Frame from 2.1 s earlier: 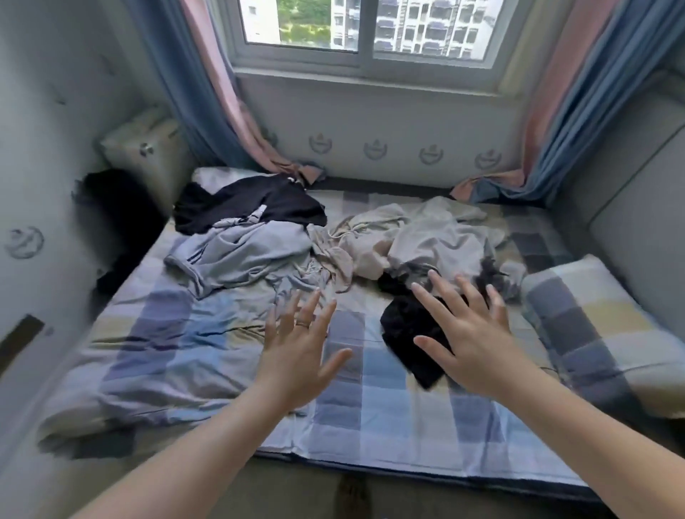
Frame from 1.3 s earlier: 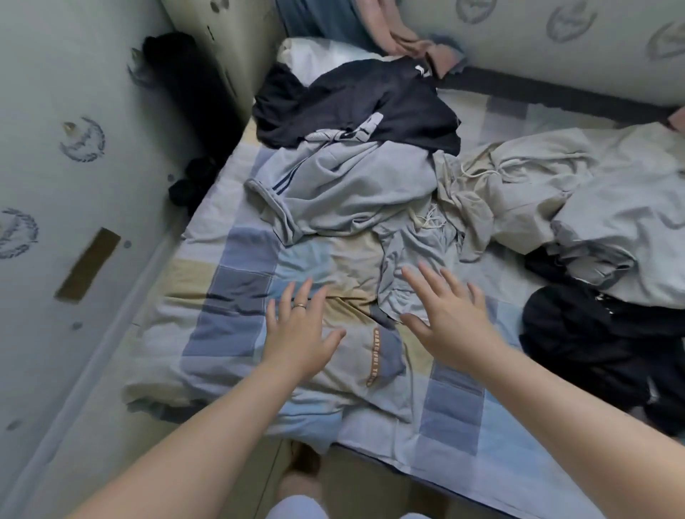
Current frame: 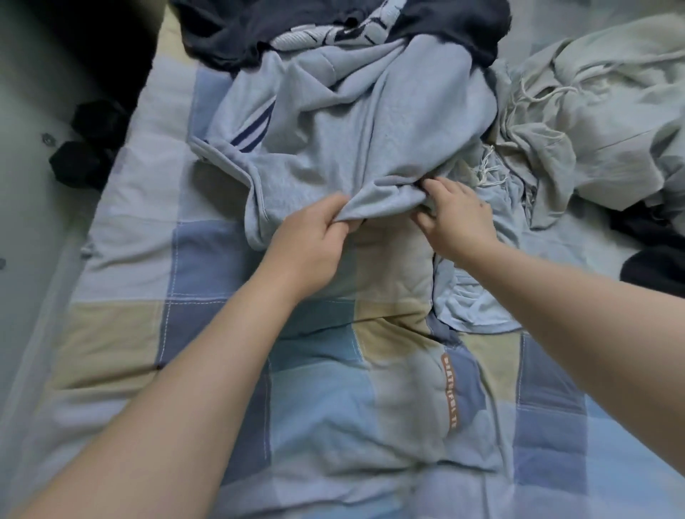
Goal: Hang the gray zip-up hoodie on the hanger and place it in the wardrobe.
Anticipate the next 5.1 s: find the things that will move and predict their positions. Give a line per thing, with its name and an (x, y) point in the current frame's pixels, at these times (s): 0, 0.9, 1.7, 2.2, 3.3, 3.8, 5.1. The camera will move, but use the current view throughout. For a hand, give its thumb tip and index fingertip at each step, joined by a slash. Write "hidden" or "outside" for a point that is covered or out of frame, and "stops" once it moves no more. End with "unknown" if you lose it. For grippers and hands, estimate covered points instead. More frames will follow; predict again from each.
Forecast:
right hand: (414, 212)/(423, 183) outside unknown

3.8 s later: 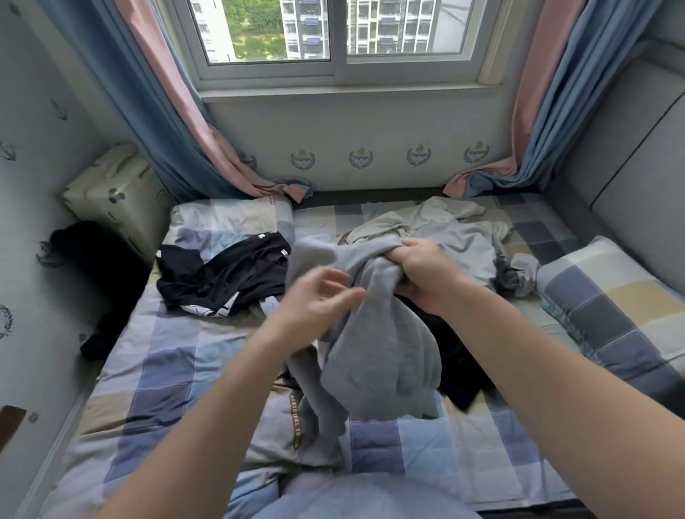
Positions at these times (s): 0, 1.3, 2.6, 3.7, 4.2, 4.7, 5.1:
gray zip-up hoodie: (369, 337) (353, 358) (325, 349) (316, 341) (323, 338) (351, 342) (400, 370)
left hand: (370, 295)/(350, 280) (278, 262)/(301, 277) (188, 249)/(193, 235) (314, 292)/(316, 304) (311, 231)/(324, 241) (291, 267)/(270, 241) (361, 313)/(345, 305)
right hand: (385, 258)/(373, 260) (392, 273)/(385, 284) (465, 352)/(458, 356) (356, 273)/(358, 253) (330, 362)/(338, 357) (396, 289)/(415, 316) (398, 242)/(412, 276)

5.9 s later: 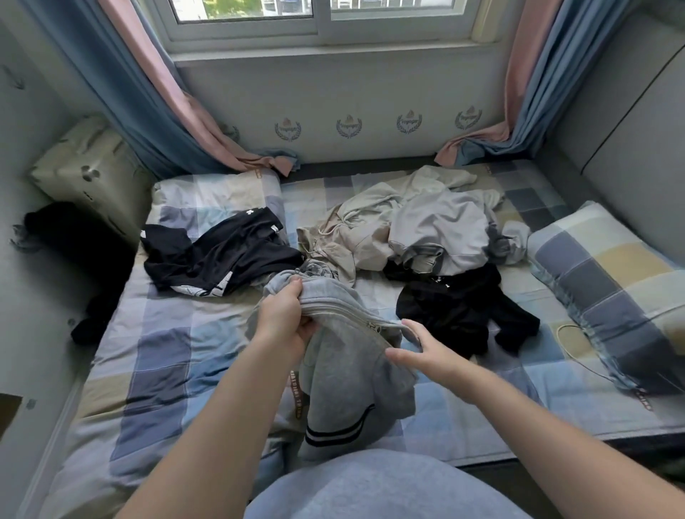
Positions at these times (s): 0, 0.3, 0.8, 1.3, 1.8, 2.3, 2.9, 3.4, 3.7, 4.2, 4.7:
gray zip-up hoodie: (345, 364) (349, 366) (355, 376) (370, 358) (352, 360) (357, 345) (371, 349) (379, 367) (378, 373) (379, 355) (373, 357)
left hand: (301, 277)/(307, 280) (286, 295)/(294, 297) (300, 313)/(313, 318) (374, 336)/(352, 297) (327, 303)/(328, 314) (341, 313)/(327, 301) (331, 304)/(324, 286) (331, 304)/(341, 312) (334, 307)/(350, 326) (318, 326)/(333, 318) (338, 311)/(340, 317)
right hand: (382, 349)/(395, 325) (381, 334)/(371, 329) (398, 342)/(386, 335) (361, 279)/(350, 283) (373, 338)/(390, 322) (411, 288)/(405, 293) (403, 271)/(393, 271) (419, 291)/(413, 299) (419, 297)/(400, 306) (424, 295)/(420, 285) (404, 288)/(397, 282)

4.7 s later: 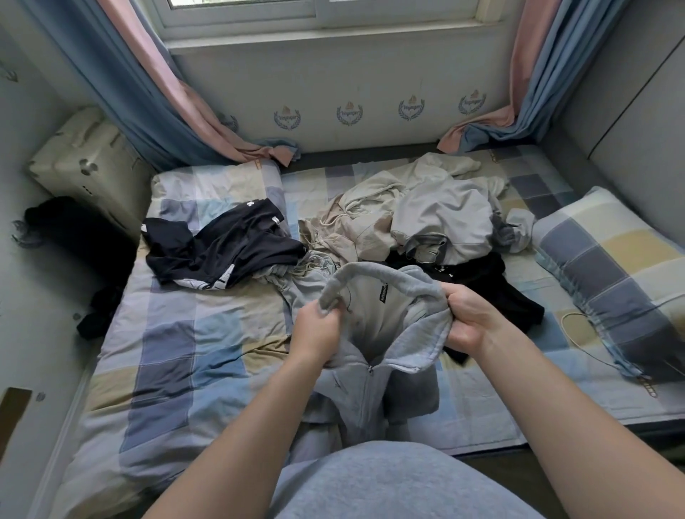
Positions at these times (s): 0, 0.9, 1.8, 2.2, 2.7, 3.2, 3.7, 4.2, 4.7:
gray zip-up hoodie: (377, 351) (363, 353) (376, 350) (369, 366) outside hidden hidden hidden hidden
left hand: (340, 304)/(343, 310) (310, 298)/(324, 309) (335, 311)/(354, 328) (348, 330)/(354, 342) (460, 460)/(443, 488) unknown
right hand: (407, 281)/(400, 275) (411, 332)/(399, 339) (453, 305)/(440, 325) (415, 353)/(413, 374) outside unknown

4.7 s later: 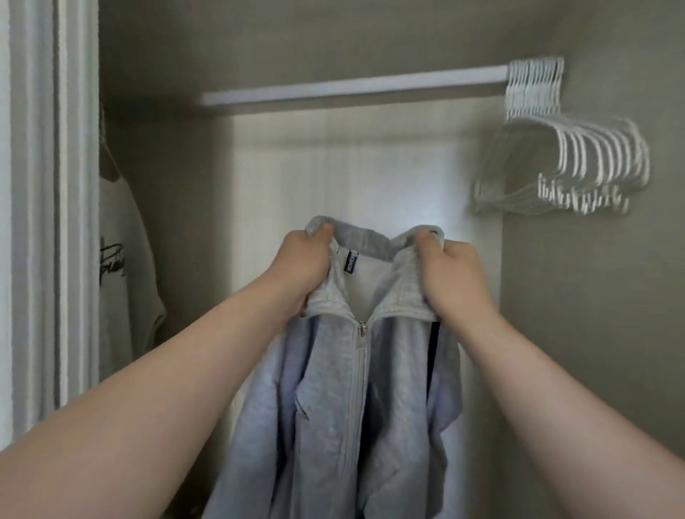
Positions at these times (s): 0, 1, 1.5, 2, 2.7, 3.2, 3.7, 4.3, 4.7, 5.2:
gray zip-up hoodie: (353, 375) (391, 278) (377, 279) (366, 327) outside hidden hidden hidden hidden hidden
white wire hanger: hidden hidden (516, 128) (518, 244) hidden hidden hidden hidden hidden hidden
left hand: (327, 226)/(334, 248) (368, 140)/(363, 142) (357, 140)/(353, 145) (358, 195)/(357, 213) (578, 311)/(553, 370) unknown
right hand: (422, 231)/(426, 273) (554, 121)/(544, 113) (550, 93)/(545, 99) (511, 167)/(497, 180) unknown

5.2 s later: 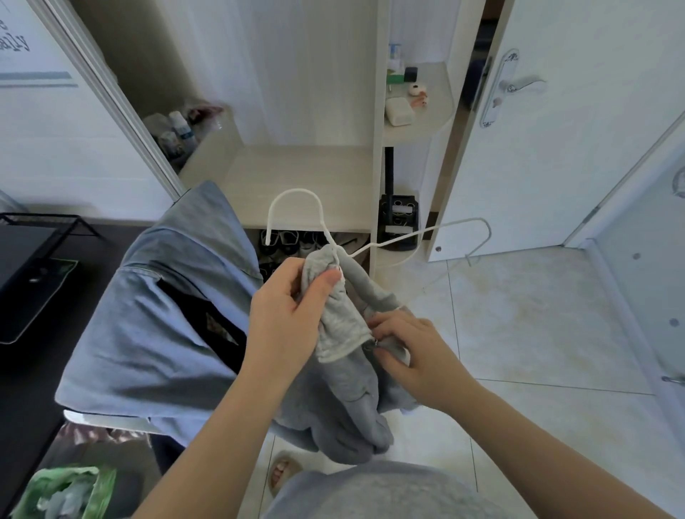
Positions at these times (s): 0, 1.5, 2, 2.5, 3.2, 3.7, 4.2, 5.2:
gray zip-up hoodie: (340, 364) (367, 357) (352, 348) (309, 347) (334, 343) (336, 340) (342, 320) (372, 333)
white wire hanger: (353, 262) (361, 288) (335, 290) (321, 278) (316, 276) (320, 275) (353, 241) (364, 260)
left hand: (334, 268)/(328, 285) (358, 297)/(322, 318) (328, 284)/(300, 304) (312, 278)/(290, 303) (308, 268)/(279, 291) (313, 279)/(289, 288) (344, 251)/(307, 271) (299, 255)/(301, 240)
right hand: (377, 350)/(372, 341) (404, 270)/(382, 272) (476, 231)/(446, 218) (420, 297)/(420, 301) (440, 249)/(428, 253) (458, 262)/(449, 268) (376, 250)/(381, 247) (362, 248)/(386, 268)

